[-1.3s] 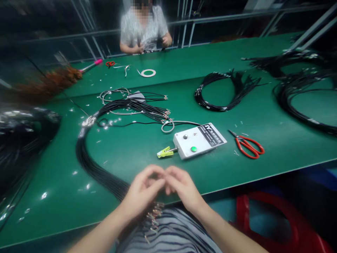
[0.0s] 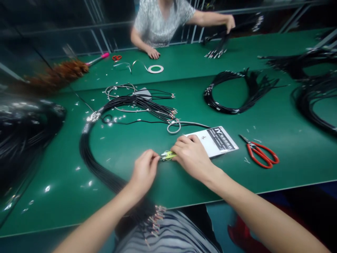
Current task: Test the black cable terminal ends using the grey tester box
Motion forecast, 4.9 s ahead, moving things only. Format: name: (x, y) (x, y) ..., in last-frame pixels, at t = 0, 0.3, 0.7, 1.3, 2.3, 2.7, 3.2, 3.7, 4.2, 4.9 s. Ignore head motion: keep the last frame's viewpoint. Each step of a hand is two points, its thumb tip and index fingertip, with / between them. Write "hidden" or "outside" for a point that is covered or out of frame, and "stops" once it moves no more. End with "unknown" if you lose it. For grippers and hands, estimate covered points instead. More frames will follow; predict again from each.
black cable with metal terminal: (95, 162) (97, 161) (97, 161) (94, 162) (108, 151) stops
left hand: (157, 156)/(159, 161) (159, 156)/(161, 161) (159, 156)/(160, 160) (157, 157)/(158, 161) (134, 200)/(134, 211) (157, 184)/(163, 188) (157, 181)/(159, 186) (157, 181)/(158, 185) (155, 184)/(159, 190) (161, 178)/(162, 180)
right hand: (172, 153)/(175, 155) (172, 151)/(176, 155) (173, 156)/(174, 151) (208, 166)/(202, 164) (180, 189)/(173, 187) (163, 214)/(153, 212) (162, 185)/(163, 187) (167, 179)/(165, 179) (164, 187)/(165, 191) (162, 180)/(165, 186)

